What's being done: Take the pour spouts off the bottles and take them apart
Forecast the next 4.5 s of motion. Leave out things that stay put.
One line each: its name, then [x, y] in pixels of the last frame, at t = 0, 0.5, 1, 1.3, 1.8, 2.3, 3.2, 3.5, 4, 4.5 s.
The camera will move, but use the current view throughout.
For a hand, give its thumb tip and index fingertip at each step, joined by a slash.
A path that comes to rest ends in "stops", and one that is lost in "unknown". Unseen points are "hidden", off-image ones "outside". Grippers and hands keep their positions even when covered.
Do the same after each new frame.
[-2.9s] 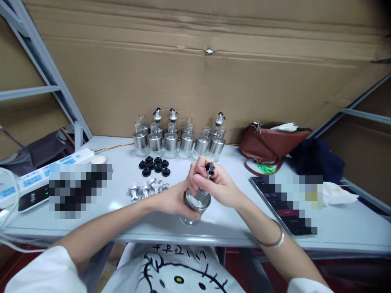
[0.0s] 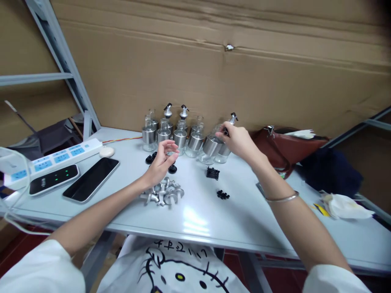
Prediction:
silver pour spout body: hidden hidden [197, 178] [190, 181] [185, 177] [186, 178] [182, 170] stops
black spout stopper: hidden hidden [193, 183] [186, 185] [179, 181] [180, 180] [175, 171] stops
black spout lever: [225, 132] [219, 135] [204, 170] [200, 175] [194, 175] [194, 175] [213, 170] stops
left hand: [177, 153]/[173, 144] [178, 157]/[174, 147] [191, 180]/[190, 170] [195, 196]/[189, 177] [185, 182]/[188, 175] [184, 178]/[186, 175] [186, 177]/[182, 167] stops
right hand: [217, 134]/[217, 133] [216, 134]/[215, 129] [193, 174]/[195, 170] [190, 179]/[193, 178] [188, 179]/[193, 177] [196, 172]/[189, 175] [217, 168]/[213, 171] [217, 166]/[213, 168] [216, 169]/[212, 171] [216, 168]/[212, 167]

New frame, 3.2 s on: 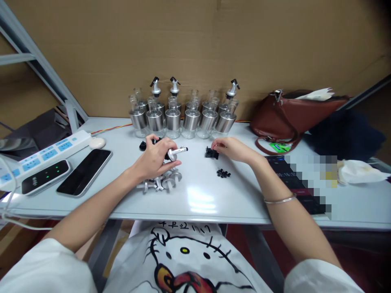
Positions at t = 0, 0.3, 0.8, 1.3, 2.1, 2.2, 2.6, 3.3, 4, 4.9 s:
silver pour spout body: [176, 153] [176, 153] [176, 153] [175, 153] [175, 152] [176, 153] [176, 154] [178, 155] [182, 154] [185, 153]
black spout stopper: [167, 155] [167, 156] [168, 156] [167, 156] [167, 156] [167, 156] [168, 155] [170, 157] [174, 158] [178, 159]
left hand: [180, 161]/[175, 150] [180, 162]/[176, 151] [180, 162]/[176, 151] [180, 161]/[176, 151] [180, 161]/[176, 151] [180, 161]/[176, 151] [180, 163]/[176, 151] [182, 163]/[174, 154] [181, 162]/[180, 147] [184, 171]/[180, 155]
right hand: [216, 148]/[212, 151] [216, 145]/[211, 147] [215, 149]/[211, 151] [215, 147]/[210, 147] [222, 154]/[213, 149] [222, 155]/[212, 149] [218, 153]/[213, 147] [188, 156]/[186, 159] [192, 151]/[194, 161] [194, 151]/[190, 155]

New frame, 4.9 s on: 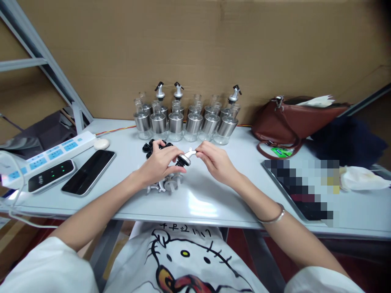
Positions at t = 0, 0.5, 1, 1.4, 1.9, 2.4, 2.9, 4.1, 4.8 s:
silver pour spout body: [188, 155] [189, 154] [189, 154] [189, 154] [188, 154] [188, 153] [189, 154] [182, 144] [183, 146]
black spout stopper: [181, 161] [181, 155] [180, 154] [181, 157] [182, 157] [182, 156] [182, 155] [175, 147] [177, 149]
small black spout cap: hidden hidden hidden hidden hidden hidden hidden [194, 158] [190, 169]
left hand: [187, 173]/[183, 157] [180, 153]/[178, 164] [181, 150]/[179, 164] [187, 163]/[187, 153] [187, 164]/[185, 153] [185, 161]/[185, 152] [184, 153]/[181, 163] [176, 140]/[177, 153] [178, 142]/[177, 154]
right hand: [197, 154]/[193, 158] [194, 157]/[193, 156] [196, 158]/[193, 157] [199, 153]/[194, 155] [198, 152]/[194, 153] [197, 153]/[194, 153] [194, 157]/[194, 157] [196, 156]/[192, 159] [194, 166]/[189, 169]

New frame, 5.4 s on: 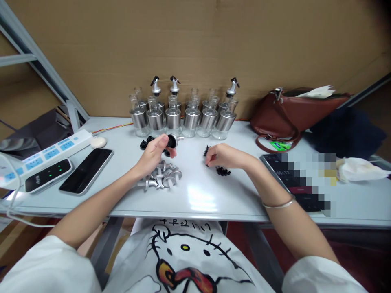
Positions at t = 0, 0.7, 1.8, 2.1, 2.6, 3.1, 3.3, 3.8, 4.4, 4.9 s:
silver pour spout body: [178, 139] [178, 138] [179, 139] [179, 139] [179, 139] [179, 140] [179, 140] [184, 145] [186, 155] [184, 160]
black spout stopper: [171, 142] [171, 141] [172, 142] [172, 142] [172, 142] [171, 142] [172, 142] [176, 146] [179, 154] [179, 159]
small black spout cap: [207, 165] [212, 163] [217, 164] [219, 164] [220, 165] [220, 169] [218, 171] hidden hidden hidden
left hand: [169, 134]/[174, 149] [168, 134]/[173, 149] [169, 135]/[173, 149] [169, 135]/[173, 148] [168, 135]/[173, 148] [169, 135]/[173, 149] [170, 135]/[174, 149] [174, 140]/[177, 154] [180, 159]/[180, 149] [176, 158]/[175, 159]
right hand: [209, 165]/[207, 167] [215, 160]/[213, 163] [221, 163]/[219, 167] [223, 161]/[222, 165] [219, 163]/[224, 166] [221, 168]/[227, 171] [222, 168]/[228, 169] [212, 158]/[221, 160] [186, 158]/[188, 159] [182, 160]/[186, 169]

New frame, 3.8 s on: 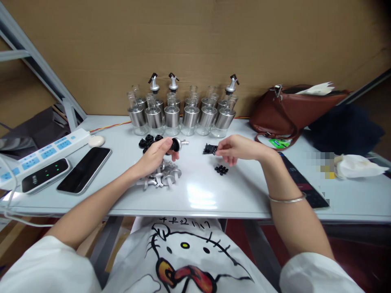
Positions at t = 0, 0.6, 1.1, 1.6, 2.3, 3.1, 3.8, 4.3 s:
silver pour spout body: [183, 143] [185, 153] [183, 158] [182, 150] [188, 154] [198, 136] [184, 146] [174, 164]
black spout stopper: [175, 145] [178, 153] [178, 157] [176, 149] [173, 157] [149, 140] [152, 137] [153, 139]
left hand: [173, 138]/[176, 153] [179, 157]/[179, 147] [175, 156]/[174, 158] [176, 144]/[170, 154] [178, 144]/[163, 157] [150, 139]/[151, 137] [153, 137]/[156, 134] [152, 139]/[158, 136]
right hand: [211, 156]/[221, 158] [185, 157]/[187, 158] [181, 159]/[186, 167] [186, 153]/[184, 152] [199, 150]/[186, 150] [206, 140]/[198, 133] [191, 150]/[191, 150] [180, 168]/[176, 168]

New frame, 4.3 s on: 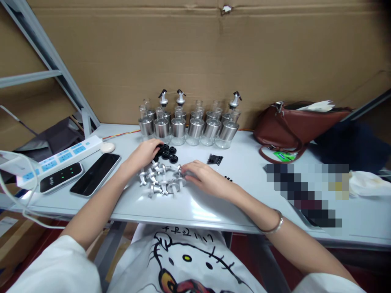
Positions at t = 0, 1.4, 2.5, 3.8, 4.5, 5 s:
glass bottle with steel sleeve: [229, 119] [229, 119] [252, 125] [209, 227] [214, 231] [213, 224]
silver pour spout with black lever: [235, 100] [235, 100] [294, 72] [214, 153] [212, 157] [215, 148]
left hand: [159, 147]/[164, 144] [178, 162]/[178, 160] [182, 159]/[184, 148] [192, 268]/[231, 232] [221, 279]/[237, 235] [225, 264]/[234, 230]
right hand: [185, 176]/[181, 176] [185, 166]/[191, 158] [294, 78]/[279, 83] [203, 181]/[203, 166] [183, 179]/[198, 172] [204, 147]/[208, 159]

